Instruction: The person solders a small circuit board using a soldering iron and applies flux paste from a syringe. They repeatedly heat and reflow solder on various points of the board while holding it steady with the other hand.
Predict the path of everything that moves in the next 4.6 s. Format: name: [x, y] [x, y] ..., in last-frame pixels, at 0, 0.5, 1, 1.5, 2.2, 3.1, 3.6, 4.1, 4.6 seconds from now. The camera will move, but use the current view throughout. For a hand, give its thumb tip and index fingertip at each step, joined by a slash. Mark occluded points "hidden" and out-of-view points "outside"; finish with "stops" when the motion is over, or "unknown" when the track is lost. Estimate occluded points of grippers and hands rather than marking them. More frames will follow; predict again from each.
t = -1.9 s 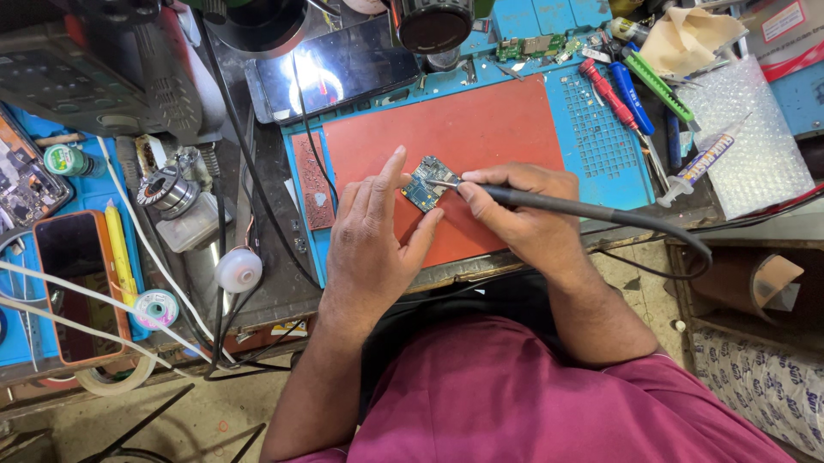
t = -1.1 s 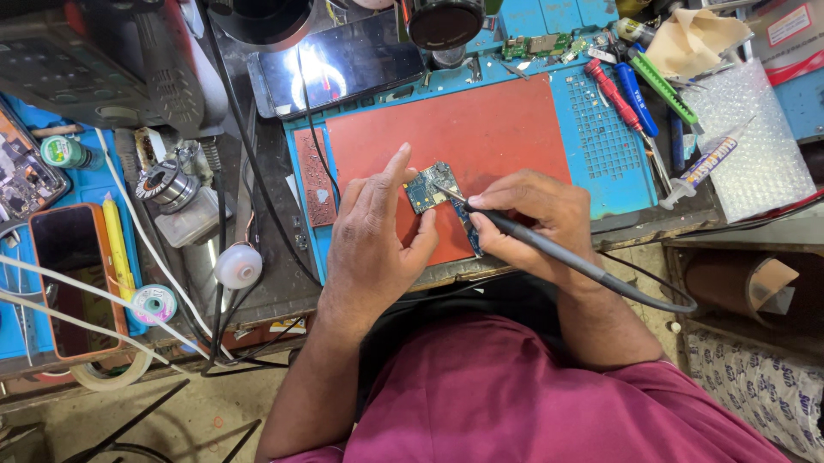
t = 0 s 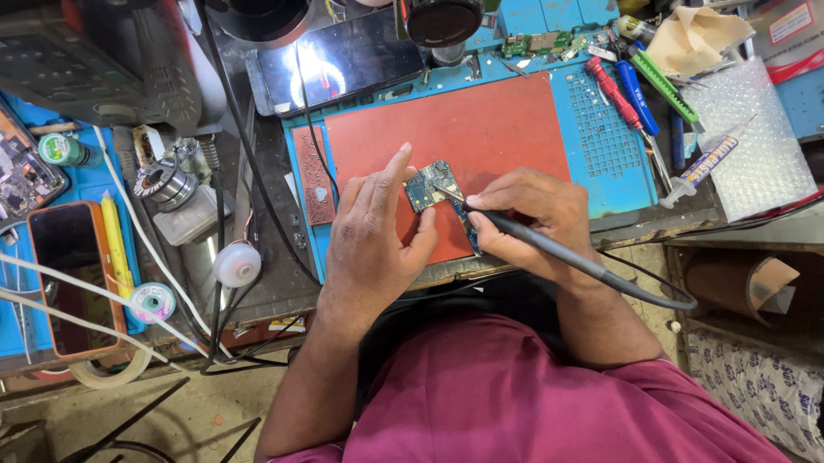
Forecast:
black and grey soldering iron: [519, 230] [518, 227] [519, 226] [520, 227] [523, 227] [732, 213] [754, 202] [623, 203] [580, 203]
flux paste syringe: [706, 163] [706, 163] [706, 163] [706, 163] [706, 163] [755, 162] [733, 172] [553, 179] [508, 192]
left hand: [430, 214]/[405, 144] [429, 213]/[405, 143] [430, 214]/[406, 144] [430, 212]/[407, 143] [431, 213]/[405, 143] [436, 223]/[397, 154] [442, 235]/[411, 142] [441, 227]/[386, 137] [442, 224]/[383, 137]
right hand: [473, 218]/[474, 196] [474, 217]/[475, 194] [475, 216]/[476, 193] [477, 216]/[478, 193] [481, 216]/[483, 194] [696, 172]/[729, 166] [715, 175]/[768, 164] [581, 195]/[616, 181] [541, 193]/[568, 173]

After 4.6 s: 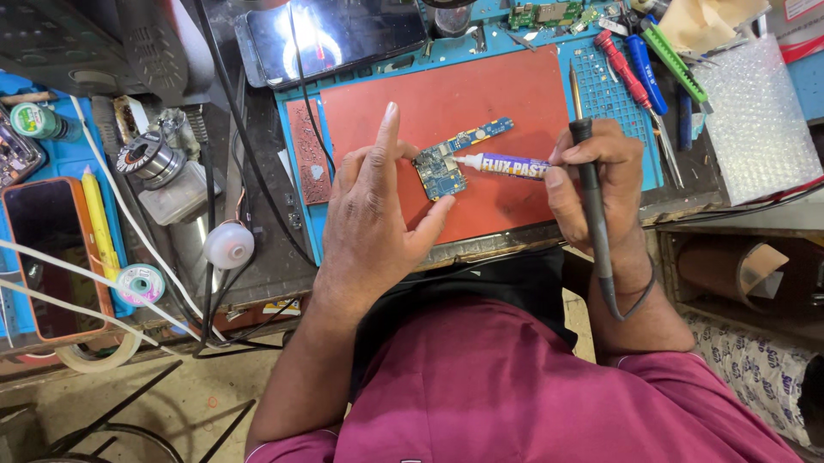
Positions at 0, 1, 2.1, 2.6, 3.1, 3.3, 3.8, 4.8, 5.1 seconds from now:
black and grey soldering iron: [590, 180] [577, 174] [618, 203] [547, 292] [540, 287] [540, 279] stops
flux paste syringe: [518, 167] [511, 164] [530, 169] [477, 241] [475, 233] [473, 230] stops
left hand: [446, 201]/[388, 107] [446, 197]/[381, 104] [450, 217]/[408, 166] [463, 234]/[505, 240] [463, 225]/[503, 241] stops
right hand: [549, 170]/[578, 149] [544, 164]/[573, 148] [564, 190]/[614, 183] [506, 319]/[536, 275] [510, 306]/[528, 271] [511, 301]/[532, 266] [506, 297]/[528, 259] stops

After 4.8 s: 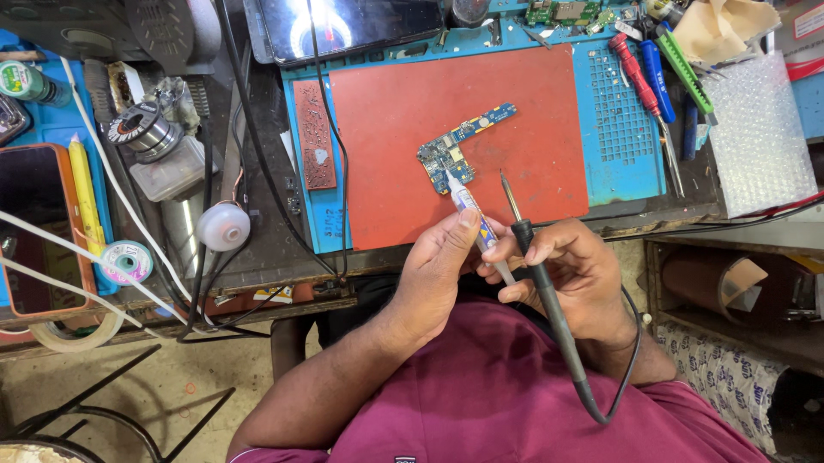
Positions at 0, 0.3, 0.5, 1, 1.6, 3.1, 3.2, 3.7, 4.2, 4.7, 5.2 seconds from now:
black and grey soldering iron: [539, 274] [539, 273] [539, 276] [557, 263] [640, 240] [538, 218] [533, 217] [528, 212] [538, 214] [427, 251] [383, 237]
flux paste syringe: [475, 221] [474, 222] [474, 224] [484, 223] [543, 209] [739, 79] [739, 79] [739, 79] [739, 79] [739, 79] hidden
left hand: [466, 214]/[500, 238] [465, 214]/[500, 238] [464, 216]/[499, 238] [458, 217]/[505, 228] [500, 281]/[502, 268] [444, 192]/[401, 97] [443, 192]/[402, 96] [442, 193]/[402, 98] [442, 195]/[404, 112] [305, 197]/[251, 165] [305, 193]/[259, 165]
right hand: [509, 290]/[533, 256] [508, 290]/[533, 257] [506, 292]/[533, 256] [524, 286]/[549, 240] [608, 256]/[636, 208] [488, 193]/[494, 173] [483, 191]/[490, 172] [480, 187]/[489, 169] [492, 188]/[499, 174] [392, 233]/[385, 202] [350, 221]/[338, 192]

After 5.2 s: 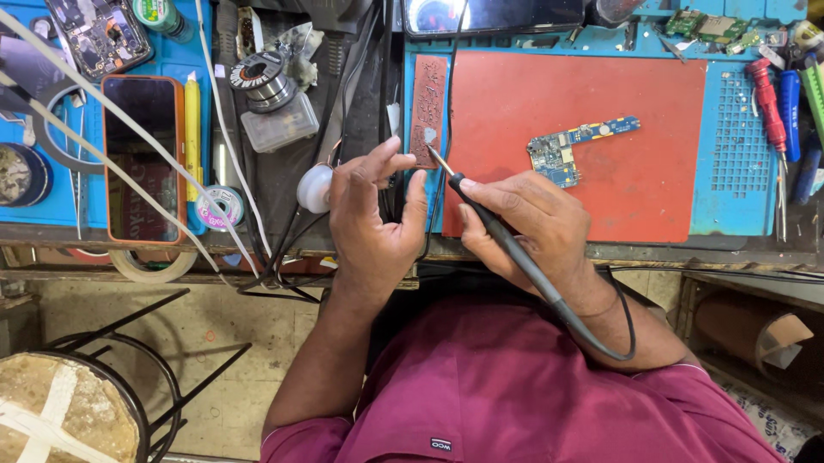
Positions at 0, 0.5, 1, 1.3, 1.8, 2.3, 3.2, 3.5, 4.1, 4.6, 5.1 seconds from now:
black and grey soldering iron: [502, 235] [492, 229] [491, 228] [495, 229] [496, 227] [494, 228] [496, 228] [494, 230] [658, 263] [658, 250] [648, 246]
left hand: [420, 175]/[393, 140] [417, 178]/[390, 138] [417, 179]/[390, 139] [420, 180]/[391, 139] [418, 180]/[391, 140] [417, 181]/[390, 140] [418, 181]/[390, 143] [417, 182]/[391, 145] [532, 227]/[528, 162] [561, 208]/[559, 114] [560, 205]/[555, 114]
right hand: [466, 212]/[470, 182] [461, 207]/[463, 178] [460, 207]/[462, 177] [463, 207]/[466, 178] [463, 205]/[465, 176] [461, 206]/[464, 177] [462, 205]/[467, 177] [462, 210]/[466, 179] [615, 234]/[632, 214] [606, 211]/[619, 195] [600, 209]/[614, 193]

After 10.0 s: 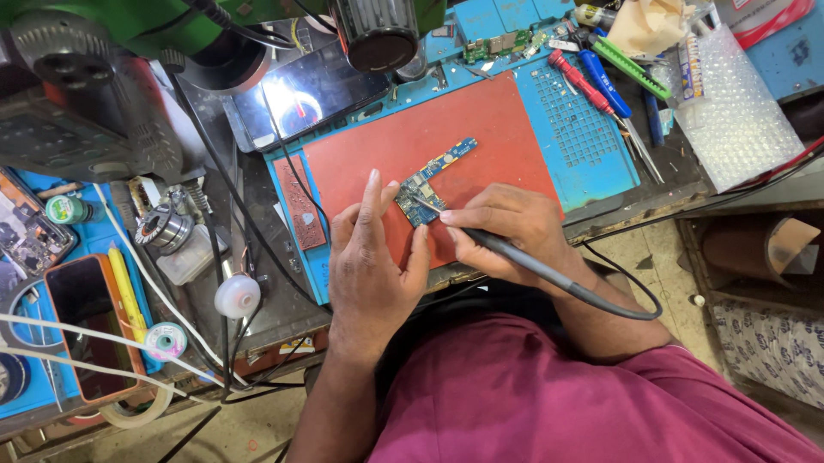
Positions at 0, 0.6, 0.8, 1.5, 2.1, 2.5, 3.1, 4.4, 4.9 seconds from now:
black and grey soldering iron: [496, 244] [529, 222] [537, 223] [526, 217] [508, 218] [505, 217] [505, 214] [507, 208] [509, 208]
blue L-shaped circuit board: [422, 192] [416, 198] [427, 211] [414, 193] [403, 189] stops
left hand: [421, 231]/[371, 171] [438, 234]/[371, 178] [439, 247]/[388, 181] [420, 227]/[374, 154] [413, 225]/[357, 149] stops
right hand: [458, 232]/[449, 215] [476, 220]/[480, 194] [487, 212]/[492, 198] [466, 205]/[471, 194] [447, 205]/[452, 192] [446, 204]/[451, 192] [445, 201]/[452, 189] [449, 197]/[456, 185] [450, 196]/[457, 185]

